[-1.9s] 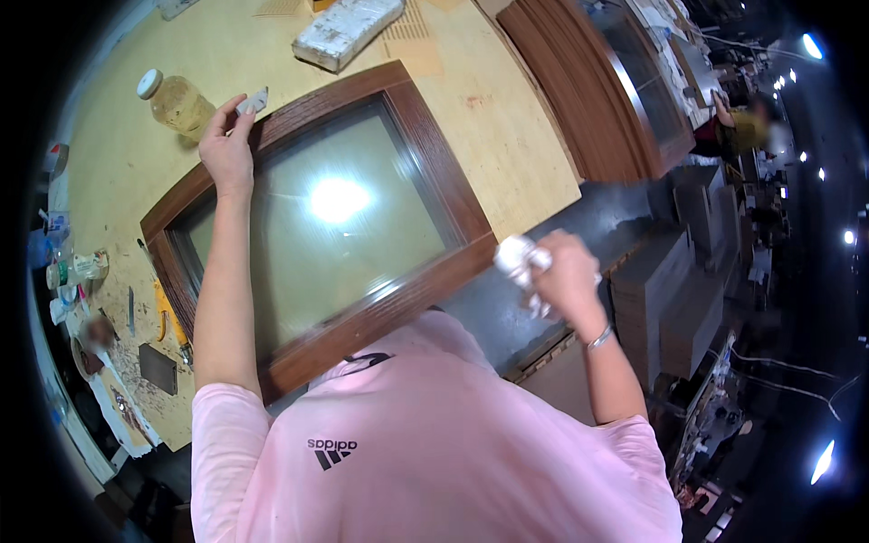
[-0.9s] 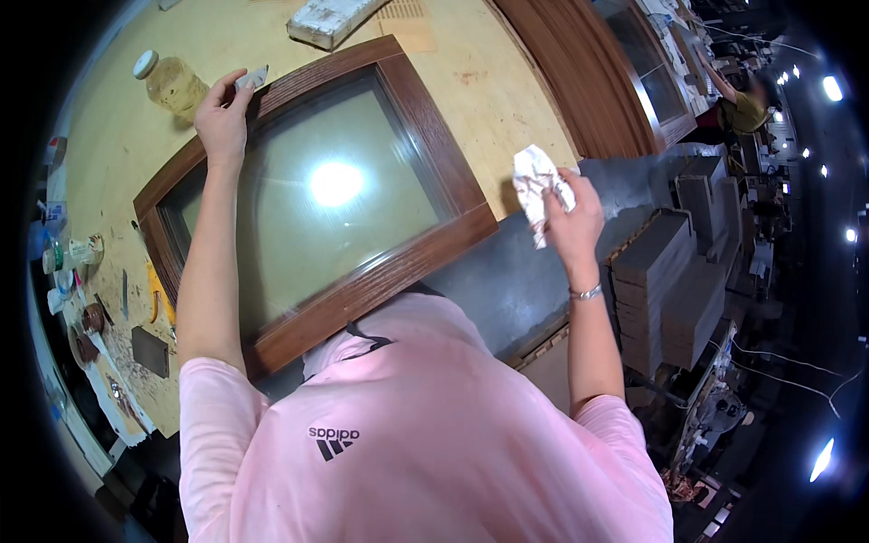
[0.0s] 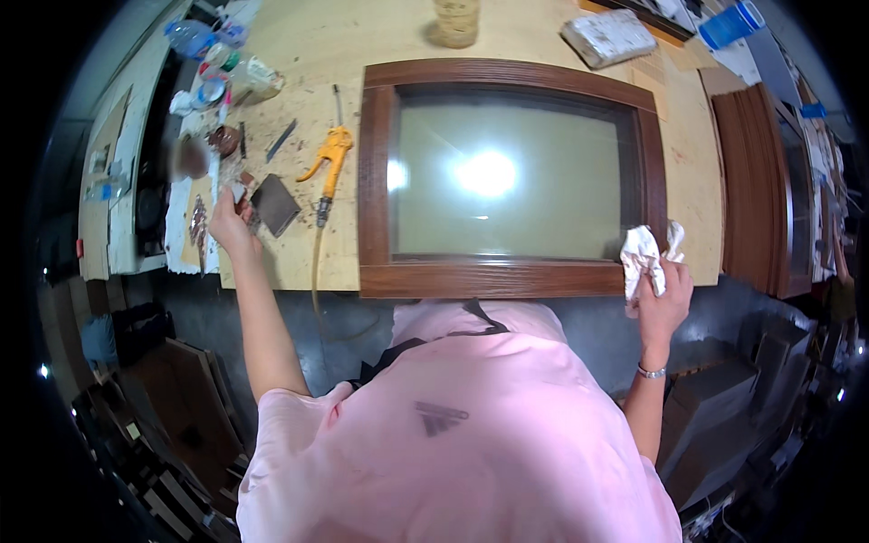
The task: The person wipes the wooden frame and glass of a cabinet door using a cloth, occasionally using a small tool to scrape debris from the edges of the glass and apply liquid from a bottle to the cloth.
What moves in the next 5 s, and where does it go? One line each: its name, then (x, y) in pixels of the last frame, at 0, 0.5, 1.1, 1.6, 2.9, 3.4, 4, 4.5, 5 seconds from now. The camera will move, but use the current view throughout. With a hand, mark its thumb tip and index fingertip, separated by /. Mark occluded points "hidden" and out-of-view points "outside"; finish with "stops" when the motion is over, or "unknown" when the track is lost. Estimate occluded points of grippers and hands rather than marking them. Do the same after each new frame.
stained white cloth: (644, 258) (609, 244) (358, 156) (364, 156) (398, 159) (384, 167) stops
small gray scraper blade: (238, 193) (243, 224) stops
left hand: (228, 187)/(236, 187) (228, 202)/(225, 198) (364, 170)/(349, 146) (376, 176)/(364, 159) (400, 187)/(389, 169) (394, 199)/(379, 168) stops
right hand: (648, 274)/(660, 260) (615, 257)/(628, 244) (642, 218)/(666, 198) (641, 201)/(652, 205) (659, 145)/(657, 148) (626, 83)/(626, 72) (623, 73)/(624, 73) (626, 77)/(626, 72) (619, 73)/(620, 72)

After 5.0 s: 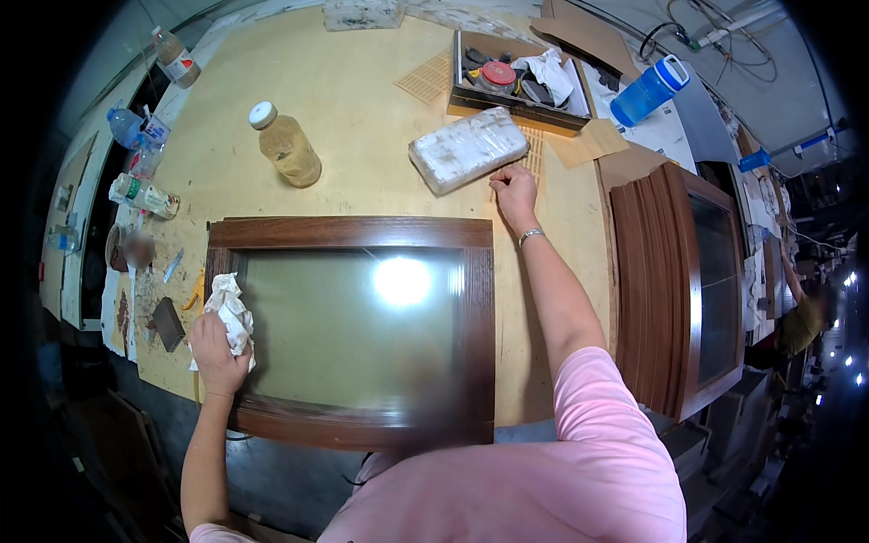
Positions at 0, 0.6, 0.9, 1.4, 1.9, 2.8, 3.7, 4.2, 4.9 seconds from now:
stained white cloth: (230, 312) (228, 313) (228, 311) (227, 313) (228, 314) (232, 321) (193, 357) (201, 353) (207, 349)
left hand: (242, 342)/(222, 316) (242, 342)/(222, 314) (241, 341)/(221, 313) (239, 343)/(220, 314) (238, 341)/(216, 311) (246, 337)/(225, 322) (202, 370)/(189, 356) (206, 367)/(194, 348) (213, 364)/(202, 344)
right hand: (492, 183)/(494, 181) (494, 188)/(495, 180) (494, 183)/(496, 177) (497, 183)/(498, 183) (508, 184)/(509, 183) (303, 270)/(308, 246) (261, 267)/(258, 251) (264, 262)/(259, 250) (259, 278)/(255, 269)

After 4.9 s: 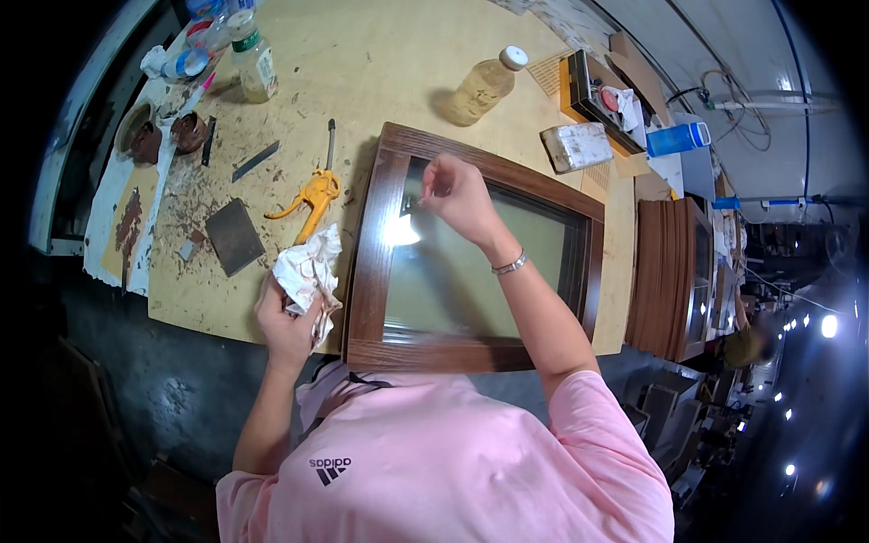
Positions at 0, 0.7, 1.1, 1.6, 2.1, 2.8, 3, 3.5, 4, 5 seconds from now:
stained white cloth: (308, 274) (309, 272) (311, 273) (386, 299) (386, 304) (385, 277) (373, 249) (421, 328) (510, 320) (543, 343)
left hand: (315, 293)/(301, 267) (315, 291)/(301, 264) (320, 295)/(303, 266) (396, 327)/(385, 310) (395, 327)/(382, 311) (390, 281)/(390, 251) (390, 268)/(401, 229) (436, 332)/(425, 307) (504, 291)/(508, 282) (512, 309)/(543, 278)
right hand: (422, 199)/(430, 188) (417, 189)/(423, 171) (417, 186)/(425, 161) (420, 183)/(427, 155) (419, 167)/(446, 148) (543, 220)/(569, 198) (569, 232)/(592, 222) (568, 237)/(592, 222) (551, 298)/(537, 277) (564, 325)/(557, 313)

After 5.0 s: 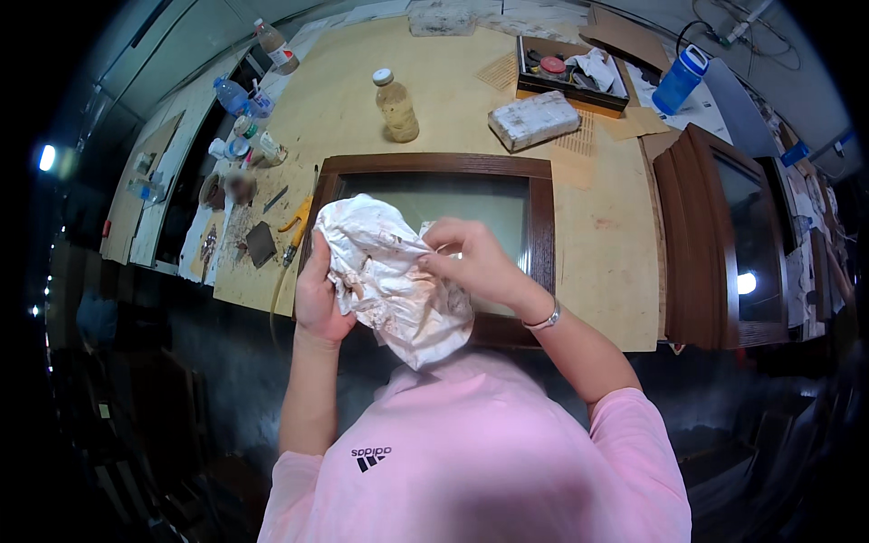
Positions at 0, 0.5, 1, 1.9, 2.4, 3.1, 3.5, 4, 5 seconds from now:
stained white cloth: (390, 278) (353, 266) (344, 253) (403, 254) (383, 244) (280, 291) (335, 249) (336, 246) (296, 246)
white-capped bottle of yellowish liquid: (395, 107) (395, 107) (395, 107) (395, 107) (395, 107) (395, 107) (390, 112) (380, 137) (386, 122)
left hand: (316, 232)/(361, 213) (230, 225)/(268, 192) (242, 205)/(274, 182) (397, 275)/(398, 263) (370, 259)/(371, 265) (244, 264)/(263, 253) (318, 207)/(328, 196) (322, 207)/(329, 191) (354, 242)/(359, 220)
right hand: (421, 264)/(420, 255) (444, 266)/(444, 254) (435, 274)/(433, 265) (426, 205)/(414, 206) (410, 215)/(415, 208) (407, 112)/(425, 92) (377, 112)/(384, 101) (349, 184)/(350, 176) (373, 120)/(383, 107)

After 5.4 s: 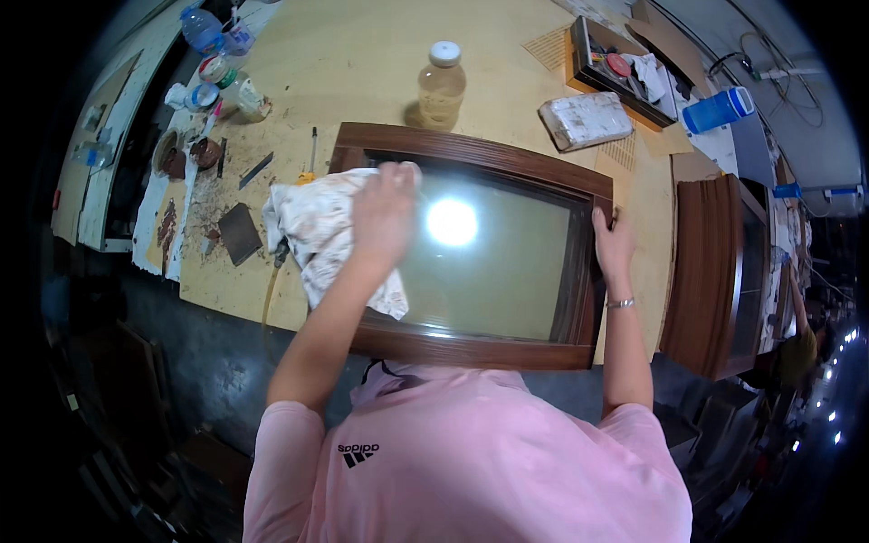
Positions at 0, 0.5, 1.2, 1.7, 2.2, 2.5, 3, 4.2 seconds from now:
stained white cloth: (333, 233) (435, 204) (466, 187) (510, 215) (520, 268) (515, 269) (365, 265) (388, 262)
left hand: (406, 205)/(411, 174) (514, 219)/(528, 196) (527, 203)/(549, 191) (561, 251)/(578, 231) (529, 342)/(552, 339) (535, 340)/(558, 339) (360, 319)/(388, 308) (468, 285)/(484, 245)
right hand: (596, 208)/(611, 210) (589, 223)/(594, 231) (597, 215)/(583, 233) (604, 214)/(582, 235) (594, 213)/(588, 230) (588, 212)/(590, 226) (576, 220)/(595, 231) (579, 248)/(594, 252)

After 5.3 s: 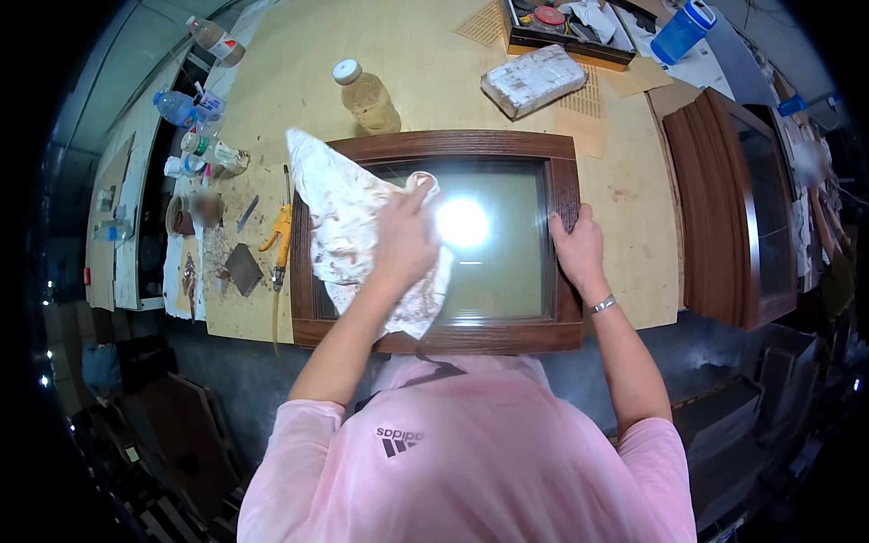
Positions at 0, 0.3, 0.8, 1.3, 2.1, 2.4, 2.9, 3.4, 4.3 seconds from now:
wooden cabinet door with glass pane: (437, 240) (434, 240) (447, 238) (447, 241) (435, 246) (434, 240) (436, 235) (444, 229) (474, 265)
stained white cloth: (360, 233) (381, 228) (476, 205) (464, 238) (360, 344) (280, 348) (304, 228) (287, 344) (380, 381)
left hand: (432, 228)/(439, 192) (467, 216)/(472, 179) (540, 249)/(570, 234) (495, 298)/(526, 294) (427, 345)/(432, 304) (301, 335)/(305, 316) (318, 174)/(315, 151) (305, 334)/(309, 312) (369, 352)/(381, 362)
right hand: (552, 215)/(574, 216) (546, 210)/(567, 214) (567, 203)/(567, 220) (561, 201)/(564, 220) (539, 211)/(569, 204) (545, 210)/(575, 200) (551, 207)/(578, 206) (559, 207)/(579, 208) (606, 268)/(618, 266)

